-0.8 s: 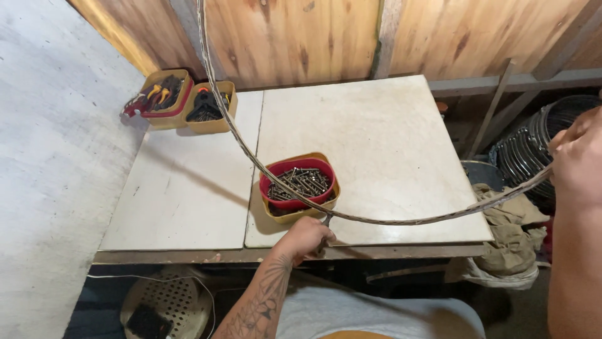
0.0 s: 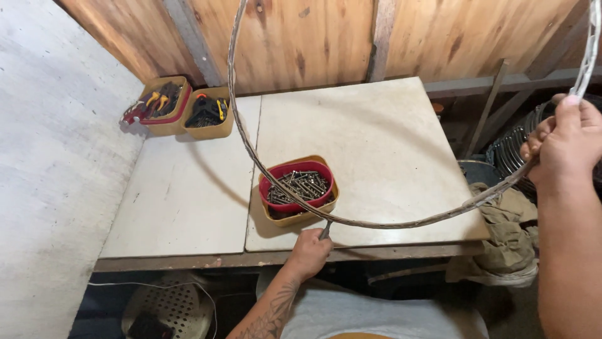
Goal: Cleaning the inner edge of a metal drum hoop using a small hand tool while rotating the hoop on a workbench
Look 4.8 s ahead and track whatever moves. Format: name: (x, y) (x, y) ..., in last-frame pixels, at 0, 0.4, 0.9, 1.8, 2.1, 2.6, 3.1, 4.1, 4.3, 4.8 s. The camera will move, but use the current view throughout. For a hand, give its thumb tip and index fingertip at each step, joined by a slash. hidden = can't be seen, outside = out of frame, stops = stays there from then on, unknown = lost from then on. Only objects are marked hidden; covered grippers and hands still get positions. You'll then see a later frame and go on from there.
left hand: (328, 242)/(320, 249) (326, 239)/(320, 240) (329, 241)/(317, 240) (326, 240)/(320, 237) (326, 242)/(319, 245) (328, 244)/(320, 246) (325, 243)/(318, 242) (323, 243)/(311, 247) (322, 243)/(314, 247) (329, 243)/(316, 235)
right hand: (574, 99)/(559, 101) (588, 116)/(567, 106) (590, 121)/(575, 99) (596, 120)/(576, 109) (578, 114)/(561, 116) (556, 121)/(543, 124) (568, 122)/(550, 123) (558, 128)/(544, 130) (568, 126)/(551, 126) (576, 121)/(563, 115)

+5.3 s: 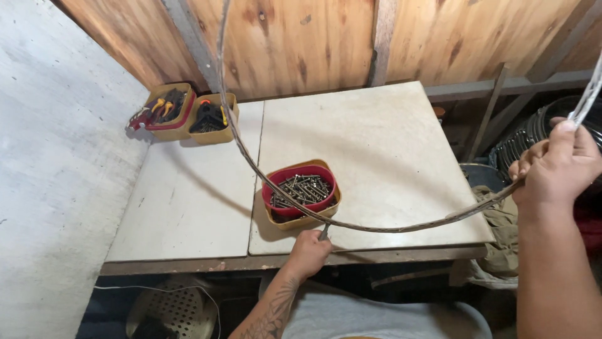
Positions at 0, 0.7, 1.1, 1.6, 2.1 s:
right hand: (567, 125)/(553, 127) (579, 124)/(550, 133) (581, 131)/(552, 135) (592, 127)/(562, 129) (583, 130)/(555, 136)

